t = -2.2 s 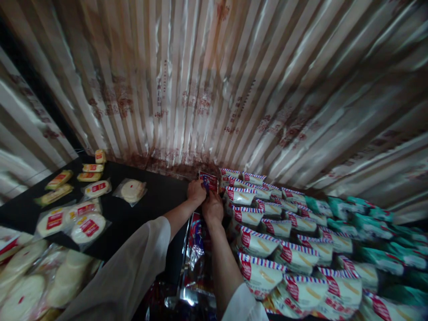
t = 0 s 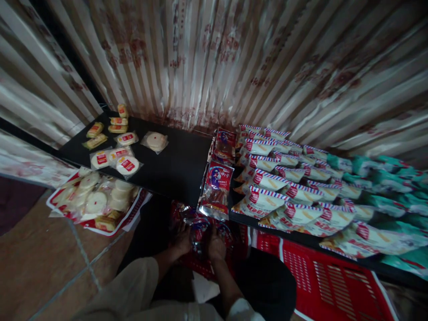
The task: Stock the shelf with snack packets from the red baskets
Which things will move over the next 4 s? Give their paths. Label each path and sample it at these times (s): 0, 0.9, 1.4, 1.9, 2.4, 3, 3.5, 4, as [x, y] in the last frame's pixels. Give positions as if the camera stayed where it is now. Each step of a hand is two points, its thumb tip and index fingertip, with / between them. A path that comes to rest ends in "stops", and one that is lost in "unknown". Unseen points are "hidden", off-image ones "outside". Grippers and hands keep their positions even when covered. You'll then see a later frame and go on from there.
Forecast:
red foil snack packet: [200, 235] [201, 243] [207, 241] [216, 169] [225, 150] [227, 146] stops
left hand: [189, 240]/[191, 226] [193, 247]/[196, 233] [197, 252]/[201, 243] [210, 186]/[213, 185] [222, 168]/[221, 166] [218, 169]/[218, 163] [218, 181]/[220, 176] [219, 183]/[222, 176]
right hand: [215, 241]/[213, 225] [210, 244]/[199, 236] [226, 213]/[220, 202] [218, 185]/[217, 173] [227, 163]/[225, 155] [222, 154]/[221, 149] [219, 154]/[218, 150] [217, 153]/[218, 146]

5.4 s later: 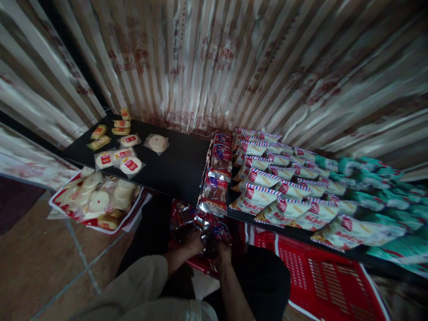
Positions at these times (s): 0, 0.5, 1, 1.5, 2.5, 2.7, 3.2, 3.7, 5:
red foil snack packet: [208, 235] [208, 235] [209, 244] [227, 249] [220, 177] [219, 175] [219, 174] [218, 173] [216, 180]

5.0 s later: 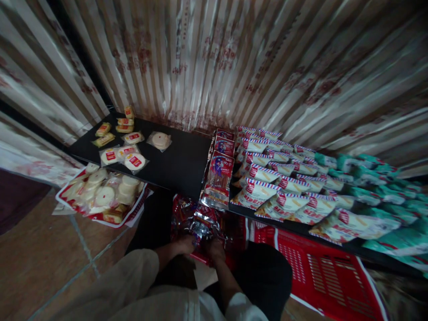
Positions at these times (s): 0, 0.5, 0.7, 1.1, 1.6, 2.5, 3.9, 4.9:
red foil snack packet: [201, 237] [201, 239] [200, 241] [198, 237] [191, 214] [222, 149] [228, 137] [227, 139]

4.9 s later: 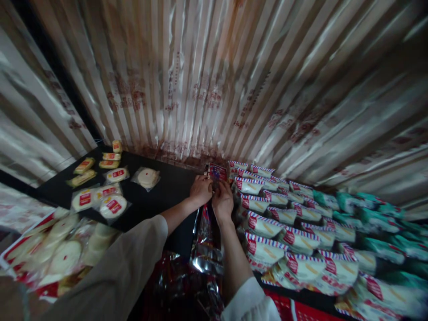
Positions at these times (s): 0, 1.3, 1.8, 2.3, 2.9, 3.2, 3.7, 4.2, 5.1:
red foil snack packet: hidden hidden [181, 291] [180, 315] [158, 319] [162, 295] [210, 219] [215, 209] [214, 193]

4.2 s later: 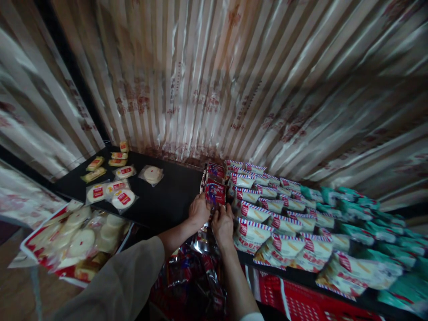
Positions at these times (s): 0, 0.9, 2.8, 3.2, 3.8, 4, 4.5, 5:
red foil snack packet: [213, 201] [212, 186] [210, 204] stops
red foil snack packet: hidden hidden [182, 283] [185, 281] [176, 297] [170, 298] [173, 284] [198, 228]
left hand: [207, 204]/[206, 195] [206, 208]/[208, 199] [175, 301]/[185, 283] [177, 281]/[180, 270] [174, 276]/[170, 285] [163, 282]/[162, 291] [165, 270]/[173, 267] [193, 219]/[197, 222]
right hand: [218, 211]/[219, 205] [208, 191]/[211, 183] unknown

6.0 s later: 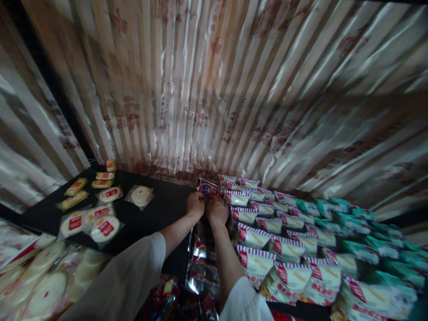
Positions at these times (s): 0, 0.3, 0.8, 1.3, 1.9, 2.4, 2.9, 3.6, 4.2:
left hand: [199, 200]/[204, 197] [200, 196]/[204, 193] [202, 193]/[205, 191] [206, 190]/[209, 188] [210, 191]/[211, 185] [191, 249]/[203, 244] outside outside/[172, 319] outside
right hand: [212, 201]/[209, 198] [211, 197]/[209, 193] [213, 194]/[211, 192] [212, 195]/[210, 191] [212, 193]/[211, 188] [200, 244]/[196, 227] outside outside outside

